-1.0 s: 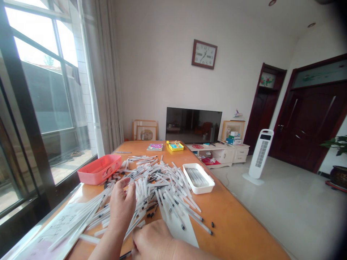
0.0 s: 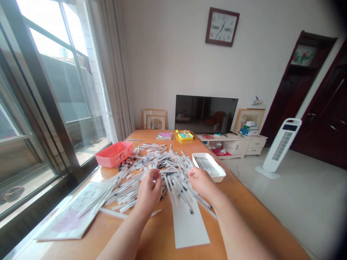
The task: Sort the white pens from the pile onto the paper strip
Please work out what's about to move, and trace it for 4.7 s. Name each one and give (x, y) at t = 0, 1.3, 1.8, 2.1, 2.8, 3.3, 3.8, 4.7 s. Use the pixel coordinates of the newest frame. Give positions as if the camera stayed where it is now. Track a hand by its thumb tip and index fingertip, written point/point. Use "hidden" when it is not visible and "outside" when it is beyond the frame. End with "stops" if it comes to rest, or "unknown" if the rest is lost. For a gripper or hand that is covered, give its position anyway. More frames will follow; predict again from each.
translucent white pen barrel: hidden hidden hidden (154, 179) (160, 186) (161, 199) (164, 195) (205, 232)
thin ink refill: hidden hidden hidden hidden hidden (168, 184) (176, 178) (196, 162)
left hand: (160, 177)/(161, 174) (158, 181)/(161, 174) (163, 179)/(163, 177) (160, 172)/(160, 175) (167, 179)/(165, 184) (170, 186)/(165, 193) (173, 186)/(169, 196) (209, 248)/(202, 247)
right hand: (191, 179)/(189, 180) (170, 194)/(173, 195) (174, 188)/(176, 190) (169, 189)/(166, 189) (171, 192)/(169, 191) (173, 186)/(171, 185) (181, 169)/(182, 168) (206, 162)/(207, 162)

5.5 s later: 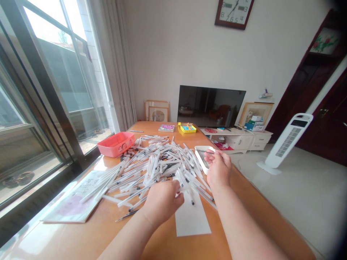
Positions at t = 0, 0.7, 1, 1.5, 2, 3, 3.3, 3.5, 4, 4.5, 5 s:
translucent white pen barrel: (181, 190) (168, 170) (170, 169) (171, 170) (172, 170) (154, 165) (154, 165) (155, 165) (159, 165) (169, 170) (172, 172)
thin ink refill: (205, 152) (184, 161) (183, 162) (184, 163) (177, 168) hidden hidden hidden hidden hidden hidden
left hand: (179, 194)/(178, 196) (170, 171)/(167, 178) (170, 172)/(166, 179) (172, 173)/(167, 180) (174, 173)/(168, 181) (153, 161)/(161, 164) (153, 162)/(161, 165) (155, 163)/(162, 165) (158, 163)/(166, 166) (167, 168)/(176, 175) (172, 171)/(179, 182)
right hand: (216, 152)/(217, 152) (201, 152)/(199, 151) (199, 152)/(196, 152) (198, 152)/(195, 152) (181, 161)/(175, 163) (186, 180)/(183, 181) (180, 181)/(174, 181) (177, 182)/(174, 182) (175, 183)/(174, 184) (183, 162)/(181, 162) (182, 164)/(179, 163)

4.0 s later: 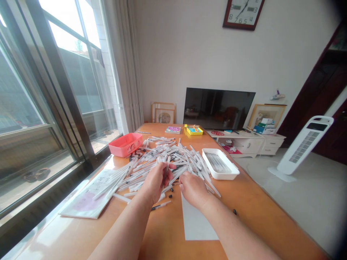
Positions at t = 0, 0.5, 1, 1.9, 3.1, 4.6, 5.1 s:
translucent white pen barrel: (168, 165) (178, 171) (182, 174) (182, 175) (183, 175) stops
left hand: (167, 164)/(175, 167) (176, 169)/(184, 177) (181, 173)/(188, 183) (181, 174)/(188, 185) (184, 175)/(187, 186) (187, 176)/(185, 185) (186, 175)/(188, 186)
right hand: (183, 184)/(182, 185) (192, 163)/(190, 163) (192, 165)/(188, 164) (189, 169)/(186, 169) (190, 166)/(188, 172) (189, 168)/(189, 175) (191, 164)/(192, 173)

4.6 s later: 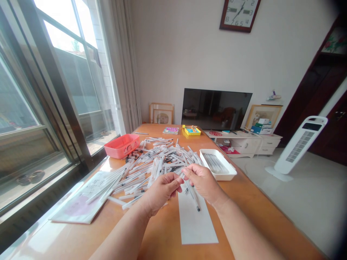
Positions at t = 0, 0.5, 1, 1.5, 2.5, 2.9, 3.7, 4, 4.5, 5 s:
translucent white pen barrel: (180, 177) (181, 177) (182, 177) (163, 170) (155, 167) (156, 167) (159, 169) (154, 174) stops
left hand: (183, 178)/(182, 187) (182, 177)/(184, 188) (182, 177)/(183, 190) (170, 167)/(168, 172) (158, 161)/(153, 166) (160, 161)/(154, 166) (165, 168)/(164, 166) (157, 166)/(155, 162) (154, 164)/(152, 162) (152, 163)/(148, 163)
right hand: (186, 169)/(186, 176) (188, 165)/(189, 175) (188, 165)/(188, 174) (177, 179)/(178, 185) (172, 183)/(174, 184) (172, 182)/(174, 182) (181, 187)/(180, 188) (178, 185)/(174, 185) (162, 198)/(162, 200) (167, 194)/(166, 195)

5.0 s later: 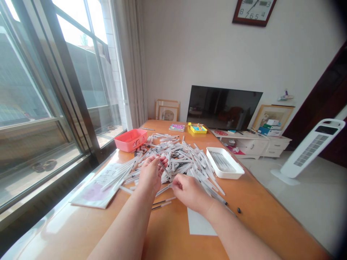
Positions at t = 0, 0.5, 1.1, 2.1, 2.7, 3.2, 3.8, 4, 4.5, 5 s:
translucent white pen barrel: (164, 168) (171, 172) (175, 167) (179, 169) (175, 166) (174, 166) (173, 172) (166, 168) (165, 160) hidden
left hand: (162, 157)/(158, 156) (163, 157)/(160, 157) (170, 158)/(166, 162) (175, 160)/(171, 164) (167, 154)/(158, 151) (166, 155)/(158, 153) (171, 156)/(169, 154) (170, 156)/(167, 154) (171, 157)/(169, 156) (167, 156)/(166, 154)
right hand: (176, 187)/(175, 188) (177, 176)/(179, 179) (181, 170)/(181, 174) (184, 169)/(184, 178) (182, 168)/(182, 177) (182, 169)/(182, 177) (180, 171)/(180, 182) (181, 176)/(182, 182) (185, 179)/(187, 185) (191, 176)/(192, 181)

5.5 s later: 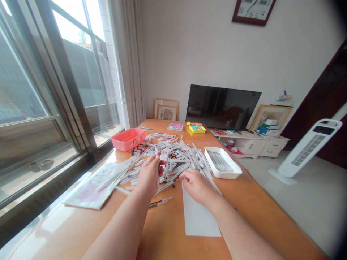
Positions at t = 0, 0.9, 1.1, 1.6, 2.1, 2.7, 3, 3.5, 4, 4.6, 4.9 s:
translucent white pen: hidden (158, 161) (159, 163) (172, 171) (178, 169) hidden hidden hidden hidden hidden hidden
left hand: (163, 157)/(162, 154) (160, 158)/(164, 155) (160, 158)/(164, 156) (171, 159)/(172, 158) (181, 162)/(181, 162) (173, 157)/(174, 153) (165, 154)/(163, 154) (164, 154)/(162, 155) (165, 155)/(163, 156) (177, 161)/(176, 164) (180, 164)/(181, 169)
right hand: (186, 180)/(180, 180) (194, 176)/(190, 175) (196, 175)/(193, 174) (178, 173)/(177, 178) (188, 164)/(187, 160) (203, 159)/(203, 157) (222, 160)/(223, 158) (221, 159)/(220, 160) (202, 189)/(204, 191) (197, 182)/(199, 185) (185, 181)/(187, 186)

